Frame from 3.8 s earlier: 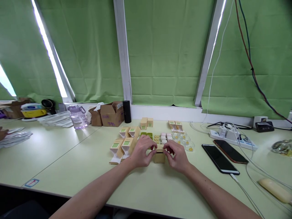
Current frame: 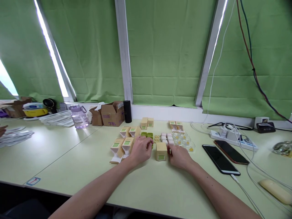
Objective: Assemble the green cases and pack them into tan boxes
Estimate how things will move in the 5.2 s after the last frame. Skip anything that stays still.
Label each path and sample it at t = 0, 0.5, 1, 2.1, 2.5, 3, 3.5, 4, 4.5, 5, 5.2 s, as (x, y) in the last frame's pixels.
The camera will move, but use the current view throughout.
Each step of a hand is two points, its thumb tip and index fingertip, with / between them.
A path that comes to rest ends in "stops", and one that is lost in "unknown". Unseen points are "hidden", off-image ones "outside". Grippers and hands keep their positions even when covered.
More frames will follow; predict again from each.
tan cardboard box with green label: (162, 151) (162, 151) (161, 139) hidden hidden hidden hidden (153, 125) (151, 125) stops
left hand: (149, 144)/(152, 146) (163, 154)/(163, 142) (159, 144)/(163, 133) (152, 132)/(156, 125) (153, 135)/(155, 129) (155, 133)/(155, 126) (156, 132)/(155, 125) (155, 125)/(155, 121) (147, 143)/(147, 146) (146, 148)/(146, 151) (148, 149)/(147, 152)
right hand: (173, 156)/(169, 154) (170, 154)/(167, 153) (170, 154)/(169, 154) (170, 153)/(169, 154) (170, 154)/(168, 154) (170, 154)/(168, 154) (170, 153)/(168, 154) (169, 153)/(168, 154) (169, 153)/(168, 154) (166, 152)/(166, 152) (165, 152)/(164, 150)

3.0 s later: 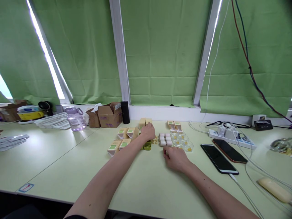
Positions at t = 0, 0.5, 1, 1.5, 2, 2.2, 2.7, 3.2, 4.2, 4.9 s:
green plastic case: (147, 147) (147, 147) (147, 147) (147, 147) (148, 147) (149, 148) (155, 148) (159, 144) stops
left hand: (153, 134)/(153, 126) (154, 133)/(153, 126) (153, 126)/(152, 122) (144, 144)/(144, 147) (144, 150)/(143, 153) (145, 150)/(145, 154) (150, 153)/(149, 156) (155, 149)/(156, 146) (155, 148)/(157, 140) (155, 141)/(156, 145)
right hand: (168, 155)/(166, 155) (167, 155)/(166, 155) (167, 155)/(166, 155) (167, 155)/(166, 156) (164, 154)/(163, 153) (163, 153)/(162, 151) (161, 154)/(159, 141) (163, 149)/(163, 135) (162, 149)/(162, 138) (163, 149)/(160, 140)

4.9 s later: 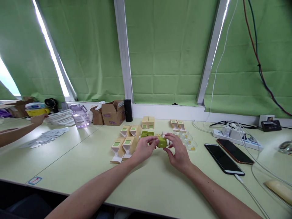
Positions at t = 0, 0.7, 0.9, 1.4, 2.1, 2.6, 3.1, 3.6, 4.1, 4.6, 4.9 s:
green plastic case: (162, 142) (163, 141) (164, 141) (164, 141) (156, 139) (153, 135) (153, 133) (153, 135) (155, 138) (157, 139) (157, 139)
left hand: (159, 139)/(159, 143) (158, 142)/(160, 143) (158, 143)/(160, 143) (159, 145)/(159, 138) (157, 144)/(157, 135) (155, 142)/(152, 132) (154, 140)/(151, 130) (154, 141)/(153, 131) (155, 143)/(155, 134) (156, 145)/(156, 135) (156, 146)/(157, 136)
right hand: (167, 147)/(164, 138) (165, 147)/(165, 138) (166, 146)/(165, 138) (166, 145)/(164, 138) (165, 146)/(162, 143) (165, 152)/(159, 147) (165, 148)/(158, 146) (165, 147)/(161, 150) (168, 140)/(164, 139) (170, 135)/(169, 139) (170, 136)/(170, 136)

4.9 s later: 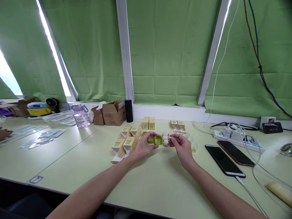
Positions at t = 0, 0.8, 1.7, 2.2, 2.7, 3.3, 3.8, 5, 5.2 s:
green plastic case: (158, 140) (161, 143) (161, 145) (161, 146) (161, 146) (160, 142) (163, 141) stops
small gold winding key: (169, 137) (164, 142) hidden hidden hidden hidden hidden (160, 141) (160, 141)
left hand: (157, 146)/(158, 136) (160, 149)/(161, 138) (162, 151)/(163, 140) (162, 152)/(164, 140) (162, 152)/(164, 141) (161, 148)/(162, 137) (160, 145)/(159, 136) (160, 141)/(160, 143) (160, 141)/(159, 143)
right hand: (171, 136)/(171, 137) (168, 144)/(165, 143) (167, 144)/(164, 145) (166, 144)/(163, 146) (166, 144)/(163, 147) (166, 148)/(163, 136) (166, 146)/(164, 135) (167, 146)/(163, 138) (167, 146)/(163, 138)

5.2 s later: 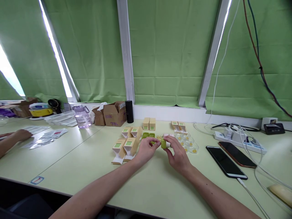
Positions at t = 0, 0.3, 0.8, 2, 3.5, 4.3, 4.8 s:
left hand: (160, 142)/(160, 144) (160, 142)/(159, 145) (161, 142)/(159, 145) (160, 141)/(157, 142) (160, 146)/(162, 138) stops

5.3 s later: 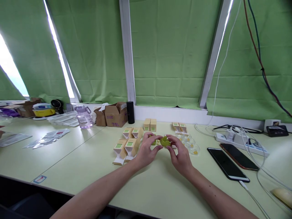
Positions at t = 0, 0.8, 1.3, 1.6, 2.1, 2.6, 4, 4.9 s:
green plastic case: (165, 142) (163, 142) (165, 141) (164, 143) (162, 143) (157, 140) (157, 138) (157, 141)
left hand: (161, 145)/(162, 138) (159, 141)/(160, 140) (162, 146)/(160, 137) (164, 149)/(163, 137) (163, 149)/(162, 138) (160, 148)/(156, 136) (161, 146)/(155, 135) (158, 147)/(157, 137)

